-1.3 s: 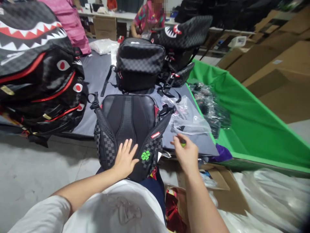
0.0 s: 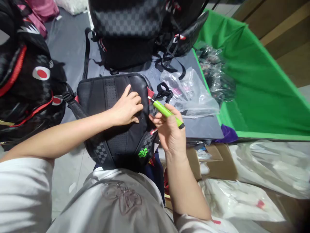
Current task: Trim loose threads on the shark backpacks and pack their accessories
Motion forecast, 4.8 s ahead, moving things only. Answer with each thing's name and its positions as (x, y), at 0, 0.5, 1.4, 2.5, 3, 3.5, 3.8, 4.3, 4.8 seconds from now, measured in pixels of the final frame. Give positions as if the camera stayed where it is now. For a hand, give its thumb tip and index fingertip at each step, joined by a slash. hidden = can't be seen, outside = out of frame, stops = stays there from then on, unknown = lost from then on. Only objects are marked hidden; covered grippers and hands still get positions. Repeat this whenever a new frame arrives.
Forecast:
black checkered shark backpack: (116, 122) (113, 119) (111, 114) (111, 115) (126, 129) (112, 148) (120, 160) (126, 153) (123, 140)
lime green thread trimmer pen: (167, 113) (163, 123) (159, 121) (159, 118) (163, 124) (148, 133) (139, 139) (144, 144) (144, 130)
left hand: (138, 120)/(138, 111) (140, 126)/(139, 119) (140, 123)/(137, 120) (140, 123)/(138, 120) (135, 118)/(139, 110) (142, 144)/(131, 133) (124, 122)/(132, 112) (128, 118)/(141, 90) (129, 117)/(143, 92)
right hand: (171, 114)/(163, 107) (153, 116)/(154, 119) (148, 116)/(148, 119) (147, 114)/(146, 119) (148, 118)/(152, 114) unknown

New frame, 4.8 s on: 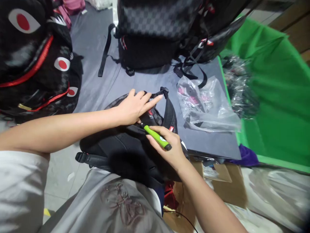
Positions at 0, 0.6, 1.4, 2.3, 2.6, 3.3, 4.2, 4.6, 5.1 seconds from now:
black checkered shark backpack: (132, 142) (130, 139) (129, 137) (128, 137) (127, 136) (127, 137) (136, 155) (135, 154) (133, 151)
lime green thread trimmer pen: (156, 137) (151, 131) (148, 129) (147, 129) (146, 129) (148, 131) (134, 140) (129, 135) (122, 130)
left hand: (141, 119)/(161, 96) (140, 118)/(158, 94) (141, 117)/(156, 95) (140, 115)/(155, 95) (139, 115)/(155, 95) (139, 114)/(153, 96) (112, 123)/(131, 93) (111, 118)/(129, 93) (105, 116)/(126, 93)
right hand: (149, 136)/(149, 129) (146, 132)/(143, 126) (144, 131)/(137, 124) (144, 131)/(136, 124) (148, 131)/(135, 125) (146, 131)/(137, 125) (130, 142)/(124, 136) (126, 136)/(120, 129) (119, 131)/(112, 124)

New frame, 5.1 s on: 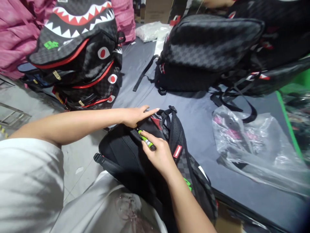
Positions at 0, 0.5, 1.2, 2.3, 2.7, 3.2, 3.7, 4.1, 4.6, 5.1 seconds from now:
black checkered shark backpack: (153, 165) (149, 161) (147, 158) (146, 158) (143, 157) (143, 156) (133, 149) (139, 152) (146, 155) (143, 156)
lime green thread trimmer pen: (147, 140) (145, 138) (146, 138) (144, 137) (142, 135) (144, 137) (141, 135) (256, 182) (234, 163) (226, 161)
left hand: (133, 124)/(158, 109) (134, 124)/(156, 105) (134, 124)/(156, 108) (135, 123)/(154, 109) (135, 123)/(154, 109) (135, 123)/(154, 109) (135, 120)/(150, 107) stops
right hand: (144, 141)/(139, 133) (142, 138)/(138, 130) (142, 137)/(138, 130) (142, 137)/(139, 130) (140, 137)/(137, 129) (141, 137)/(137, 129) (138, 137)/(137, 129) (254, 186)/(250, 177) (235, 164)/(233, 166) (236, 164)/(233, 162)

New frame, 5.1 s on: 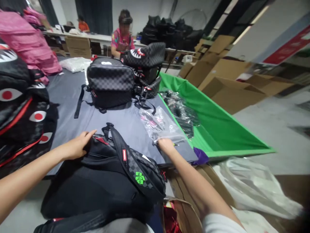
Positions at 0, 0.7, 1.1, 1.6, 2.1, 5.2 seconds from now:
black checkered shark backpack: (104, 180) (101, 181) (101, 182) (98, 187) (96, 187) (114, 54)
black checkered shark backpack: (10, 74) (10, 74) (10, 74) (10, 74) (10, 74) outside
lime green thread trimmer pen: (157, 142) (193, 147) (123, 148) (97, 164) (83, 153) hidden
small black and pink accessory card: hidden (183, 142) (107, 149) hidden hidden hidden
left hand: (84, 151)/(96, 130) (88, 151)/(95, 128) (91, 146)/(88, 128) (80, 171)/(74, 151) (79, 168)/(73, 150) (7, 100)/outside
right hand: (161, 142)/(160, 141) (183, 143)/(181, 142) (113, 148)/(112, 149) (99, 161)/(96, 164) (80, 153)/(80, 158) unknown

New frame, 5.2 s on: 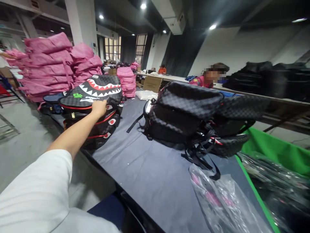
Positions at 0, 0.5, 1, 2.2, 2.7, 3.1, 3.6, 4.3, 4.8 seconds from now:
black checkered shark backpack: (94, 94) (63, 67) (111, 219) (134, 175) (131, 169) (130, 166) (130, 166) (131, 167) (132, 177)
lime green thread trimmer pen: hidden outside outside (162, 228) (171, 219) (169, 210) (170, 209) (169, 209) outside
left hand: (108, 109)/(104, 104) (8, 37)/(19, 41) (89, 183)/(92, 168) (154, 178)/(151, 165) (147, 188)/(147, 187) (148, 186)/(147, 188) (148, 185)/(147, 190) (148, 186)/(146, 189) (143, 194)/(144, 183)

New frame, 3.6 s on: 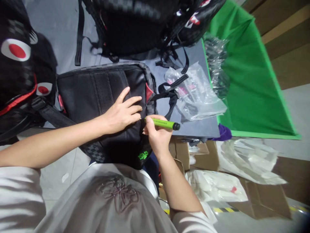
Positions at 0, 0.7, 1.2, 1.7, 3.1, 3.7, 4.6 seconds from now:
black checkered shark backpack: (104, 113) (107, 114) (109, 122) (132, 163) (126, 143) (119, 141) (120, 141)
lime green thread trimmer pen: (163, 124) (162, 124) (179, 162) (151, 158) (144, 131) (139, 130) (136, 131)
left hand: (136, 116)/(135, 120) (136, 117)/(134, 120) (136, 134)/(132, 123) (128, 130)/(136, 116) (127, 117)/(141, 90) stops
right hand: (147, 116)/(147, 119) (146, 117)/(146, 119) (164, 145)/(176, 134) (138, 146)/(136, 142) (140, 132)/(135, 127) (135, 131)/(130, 125) (132, 132)/(129, 126)

